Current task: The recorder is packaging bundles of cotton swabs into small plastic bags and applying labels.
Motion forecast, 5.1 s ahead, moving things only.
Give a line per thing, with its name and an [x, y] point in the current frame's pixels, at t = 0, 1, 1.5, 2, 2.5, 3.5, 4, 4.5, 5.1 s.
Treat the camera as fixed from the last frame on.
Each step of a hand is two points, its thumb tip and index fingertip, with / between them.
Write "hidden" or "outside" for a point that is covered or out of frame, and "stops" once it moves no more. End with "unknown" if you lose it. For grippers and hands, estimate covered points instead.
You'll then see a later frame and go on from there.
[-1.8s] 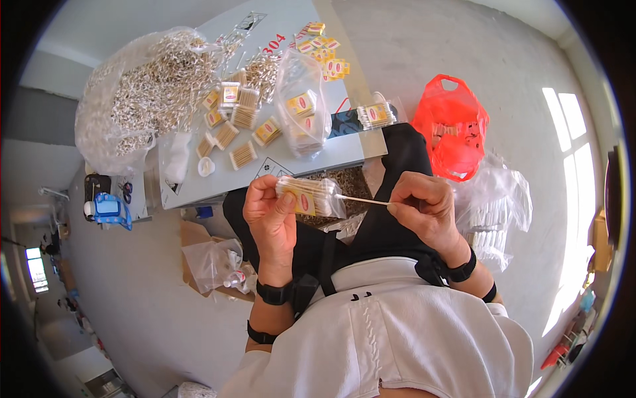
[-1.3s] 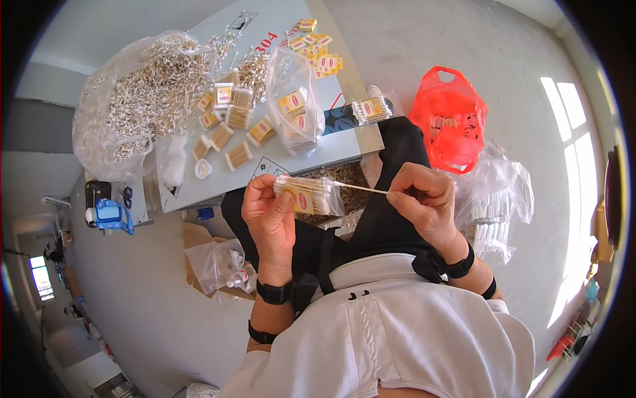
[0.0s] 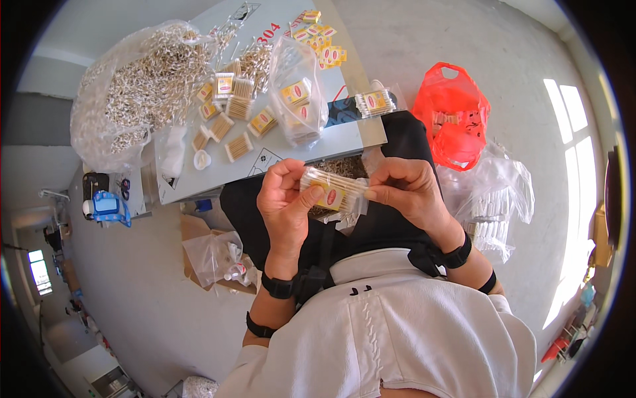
small labeled bag of cotton swabs: [333, 192] [349, 183] [350, 171] [354, 168] [360, 171] [371, 179] [373, 181] [366, 193] [361, 176]
left hand: [322, 189]/[301, 163] [335, 172]/[337, 154] [337, 173]/[328, 163] [354, 178]/[346, 152] [356, 171]/[352, 167] [348, 199]/[351, 193] [374, 203]/[363, 177] [365, 230]/[373, 220] [326, 153]/[329, 159]
right hand: [368, 193]/[378, 194] [377, 171]/[383, 176] [368, 173]/[380, 157] [373, 174]/[380, 172] [372, 178]/[375, 166] [389, 198]/[393, 193] [389, 199]/[398, 188] [395, 211]/[400, 207] [369, 197]/[357, 184]

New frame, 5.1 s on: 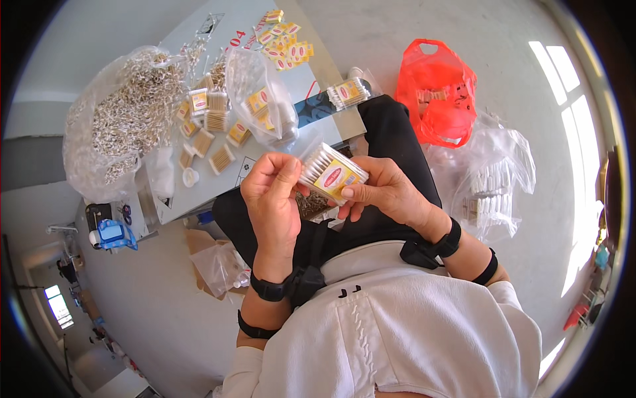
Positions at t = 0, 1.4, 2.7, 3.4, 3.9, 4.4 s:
small labeled bag of cotton swabs: [332, 174] [340, 208] [233, 72] hidden hidden hidden
small labeled bag of cotton swabs: [216, 120] [216, 120] [216, 120] [216, 120] [220, 123] [206, 108]
large clear zip bag of swab packs: [262, 100] [262, 100] [261, 102] [248, 90] [267, 102] [266, 102]
left hand: [291, 157]/[296, 162] [323, 183]/[319, 182] [222, 76]/[216, 70] [260, 111]/[262, 108] [225, 130]/[220, 141] [213, 118]/[200, 122]
right hand: [344, 194]/[332, 181] [347, 176]/[352, 172] [296, 128]/[272, 111] [283, 137]/[275, 129] [299, 134]/[285, 120] [298, 138]/[285, 124]

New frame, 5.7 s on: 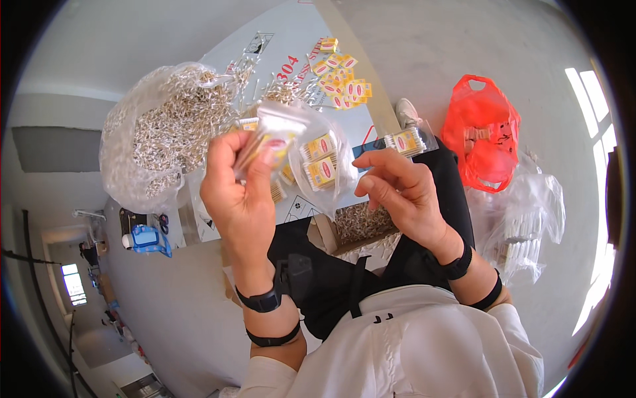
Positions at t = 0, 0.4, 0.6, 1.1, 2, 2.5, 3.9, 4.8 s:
small labeled bag of cotton swabs: [269, 142] [313, 143] [323, 144] [314, 148] hidden hidden hidden hidden
large clear zip bag of swab packs: [323, 162] [339, 148] [330, 156] [313, 154] [328, 168] [333, 163] [304, 166] [330, 161]
left hand: [270, 148]/[257, 132] [320, 148]/[320, 145] [313, 139]/[317, 135] [287, 146]/[269, 122] [287, 148]/[284, 133] [286, 148]/[283, 135] [338, 199]/[328, 191] [280, 205]/[275, 187]
right hand: [363, 185]/[361, 170] [349, 206]/[339, 197] [349, 205]/[341, 199] [350, 204]/[360, 193] [319, 157]/[312, 145] [323, 153]/[321, 152] [321, 144]/[325, 140] [357, 139]/[372, 142]

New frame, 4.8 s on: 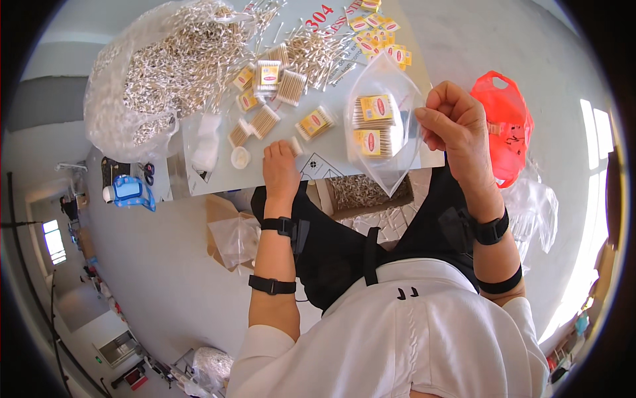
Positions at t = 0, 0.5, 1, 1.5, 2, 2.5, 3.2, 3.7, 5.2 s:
small labeled bag of cotton swabs: [292, 147] [303, 173] [345, 241] [342, 248] [344, 248] [368, 225] [326, 184] [320, 164] [319, 169]
small labeled bag of cotton swabs: [314, 123] [314, 123] [314, 123] [314, 123] [314, 123] [314, 123] [290, 134] [274, 181] [411, 235]
left hand: [287, 162]/[284, 142] [287, 175]/[289, 157] [323, 232]/[332, 221] [319, 243]/[329, 234] [326, 241]/[333, 231] [357, 232]/[361, 219] [303, 129]/[299, 119] [274, 176]/[271, 159] [408, 223]/[408, 203]
right hand: [418, 107]/[434, 115] [433, 128]/[433, 145] [369, 219]/[369, 228] [392, 228]/[386, 225] [383, 208]/[390, 218] [384, 235]/[374, 223] [336, 183]/[339, 192] [339, 164]/[335, 168] [429, 215]/[423, 209]

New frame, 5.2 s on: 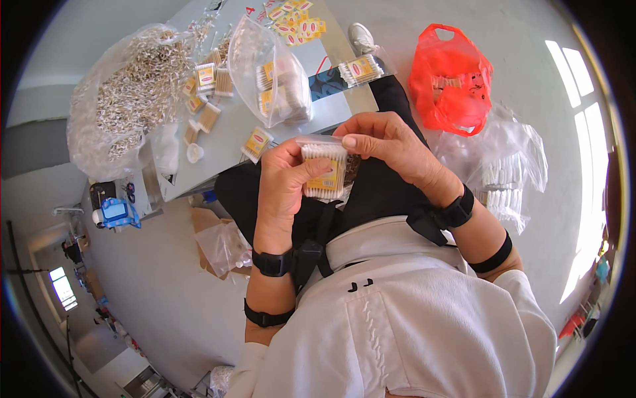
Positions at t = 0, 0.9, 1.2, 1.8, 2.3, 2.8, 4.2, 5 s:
small labeled bag of cotton swabs: [324, 167] [345, 114] [343, 103] [344, 105] [343, 104] [342, 108] [340, 103] [340, 103]
left hand: [328, 161]/[326, 143] [359, 121]/[344, 119] [354, 114]/[344, 116] [353, 113]/[342, 112] [350, 115]/[340, 113] [341, 110]/[338, 113] stops
right hand: [343, 144]/[342, 144] [349, 104]/[351, 114] [353, 101]/[354, 114] [353, 101]/[350, 110] [350, 101]/[348, 110] [347, 104]/[347, 113] stops

